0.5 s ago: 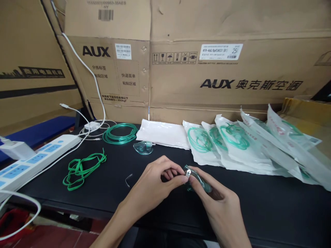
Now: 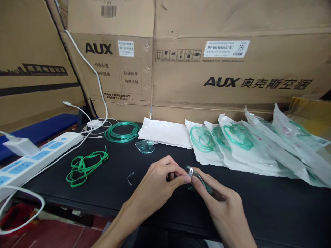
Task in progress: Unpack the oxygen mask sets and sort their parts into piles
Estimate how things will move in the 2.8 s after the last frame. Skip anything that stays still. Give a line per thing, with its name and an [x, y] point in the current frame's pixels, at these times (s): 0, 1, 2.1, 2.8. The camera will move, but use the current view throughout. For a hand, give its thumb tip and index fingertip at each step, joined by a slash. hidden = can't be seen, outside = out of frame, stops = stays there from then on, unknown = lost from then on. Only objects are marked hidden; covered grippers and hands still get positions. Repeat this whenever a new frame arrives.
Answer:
clear green oxygen mask: [199, 181] [195, 184] [186, 176] [157, 141]
metal nose clip: [190, 172] [187, 179] [137, 178] [132, 178]
left hand: [191, 176]/[191, 181] [189, 189]/[193, 172] [140, 183]/[139, 178] [146, 142]/[149, 138]
right hand: [192, 177]/[189, 166] [193, 177]/[190, 167] [186, 179]/[185, 169] [159, 141]/[156, 133]

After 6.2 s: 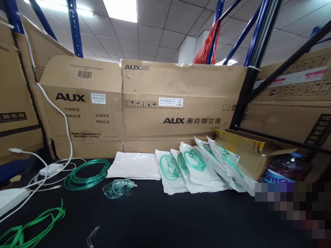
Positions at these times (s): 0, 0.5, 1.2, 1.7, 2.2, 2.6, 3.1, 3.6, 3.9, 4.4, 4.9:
white and clear pouch: [229, 162] [225, 161] [190, 138] [140, 155] [146, 162] [141, 160] [126, 153] [135, 164] [137, 164] [134, 164] [133, 167]
coiled green tubing: hidden hidden hidden [143, 154] [152, 165] [152, 170] [183, 182] [227, 198] [194, 222] [176, 230] [165, 231]
clear green oxygen mask: hidden hidden hidden [134, 145] [151, 151] [149, 157] [175, 162] [204, 168] [177, 191] [160, 200] [154, 206]
green elastic strap: hidden hidden hidden hidden hidden hidden hidden [213, 165] [175, 189] [158, 197] [151, 203]

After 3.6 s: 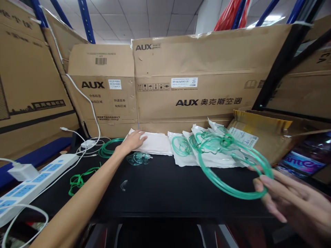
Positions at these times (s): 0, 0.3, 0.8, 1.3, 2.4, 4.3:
coiled green tubing: [234, 167] [200, 181] [185, 186] [176, 188] [173, 190] [196, 157]
clear green oxygen mask: [215, 143] [186, 160] [172, 166] [167, 171] [165, 181] [157, 175]
green elastic strap: [223, 141] [185, 158] [170, 164] [165, 169] [163, 186] [163, 181]
left hand: [147, 136]/[145, 133] [156, 146]/[155, 143] [168, 149]/[166, 145] [170, 153]/[168, 157] [170, 175]/[167, 182] [167, 172]/[166, 171]
right hand: [262, 175]/[249, 181] [217, 181]/[211, 177] [200, 179]/[194, 177] [187, 174]/[183, 168] [180, 178]/[173, 182] [196, 143]/[192, 143]

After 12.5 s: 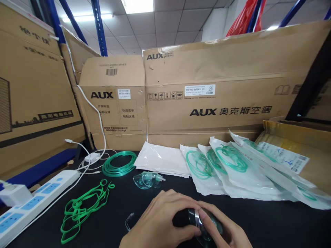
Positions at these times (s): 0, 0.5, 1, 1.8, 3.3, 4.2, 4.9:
clear green oxygen mask: [206, 224] [201, 223] [195, 221] [160, 180] [154, 189] stops
metal nose clip: [197, 218] [189, 215] [145, 223] [129, 225] stops
white and clear pouch: [261, 156] [261, 156] [261, 156] [261, 156] [261, 156] [164, 141] [155, 136]
oxygen mask with coiled green tubing: [257, 153] [257, 153] [257, 153] [257, 153] [257, 153] [162, 138] [154, 132]
left hand: [199, 237]/[203, 209] [193, 227]/[196, 206] [147, 227]/[145, 222] [151, 180]/[152, 173] [177, 165]/[178, 166] [179, 139]/[185, 143] [162, 147]/[161, 143]

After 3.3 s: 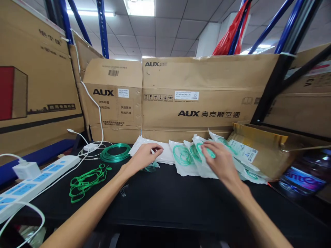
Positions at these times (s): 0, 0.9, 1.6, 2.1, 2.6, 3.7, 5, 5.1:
white and clear pouch: [230, 148] [155, 132] [148, 130] [151, 130] [153, 129] [153, 132] [146, 147] [150, 149]
oxygen mask with coiled green tubing: [229, 146] [154, 131] [148, 127] [150, 127] [153, 127] [152, 131] [203, 131] [198, 132]
left hand: [163, 150]/[164, 151] [165, 129]/[170, 134] [153, 135]/[152, 134] [153, 137]/[152, 136] [154, 140]/[152, 139] [153, 137]/[151, 137] [131, 141]/[122, 134] [135, 141]/[128, 132]
right hand: [201, 147]/[198, 147] [165, 144]/[158, 137] [169, 143]/[169, 141] [172, 141]/[172, 140] [171, 144]/[171, 143] [175, 137]/[172, 136] [209, 131]/[207, 132] [205, 130]/[203, 132]

